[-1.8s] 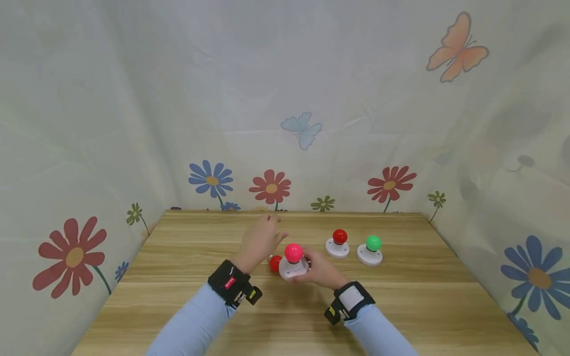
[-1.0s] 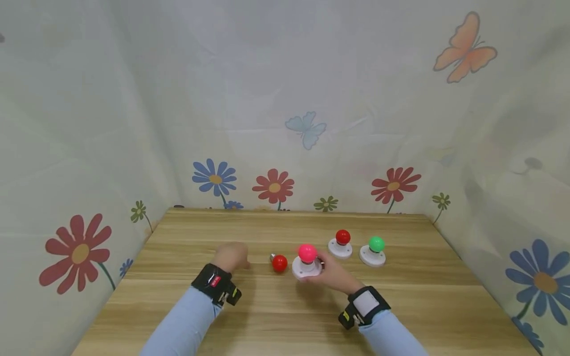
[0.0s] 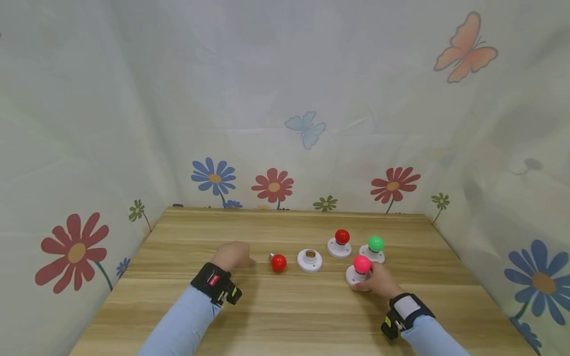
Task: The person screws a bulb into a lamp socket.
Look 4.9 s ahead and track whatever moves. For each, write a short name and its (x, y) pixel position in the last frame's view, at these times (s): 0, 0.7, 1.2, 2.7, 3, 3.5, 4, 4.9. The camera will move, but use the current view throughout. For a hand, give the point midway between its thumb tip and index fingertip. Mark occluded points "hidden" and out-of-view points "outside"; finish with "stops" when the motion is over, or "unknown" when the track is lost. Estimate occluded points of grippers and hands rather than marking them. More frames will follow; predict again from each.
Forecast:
right hand: (358, 273) (361, 259) (332, 248) (306, 254) (306, 254) (306, 254) (305, 254) (307, 249)

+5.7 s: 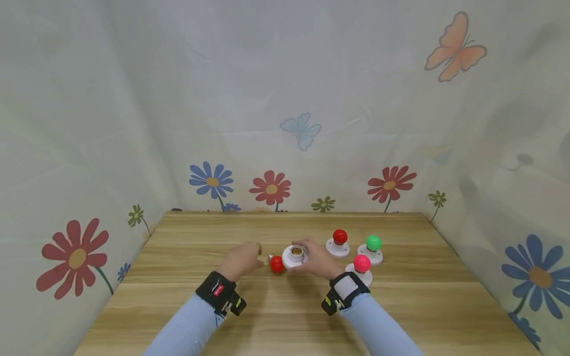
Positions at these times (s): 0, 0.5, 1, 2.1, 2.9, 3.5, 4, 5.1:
red bulb: (276, 264) (278, 264) (275, 248) hidden (293, 242) stops
left hand: (268, 258) (284, 258) (283, 247) unknown

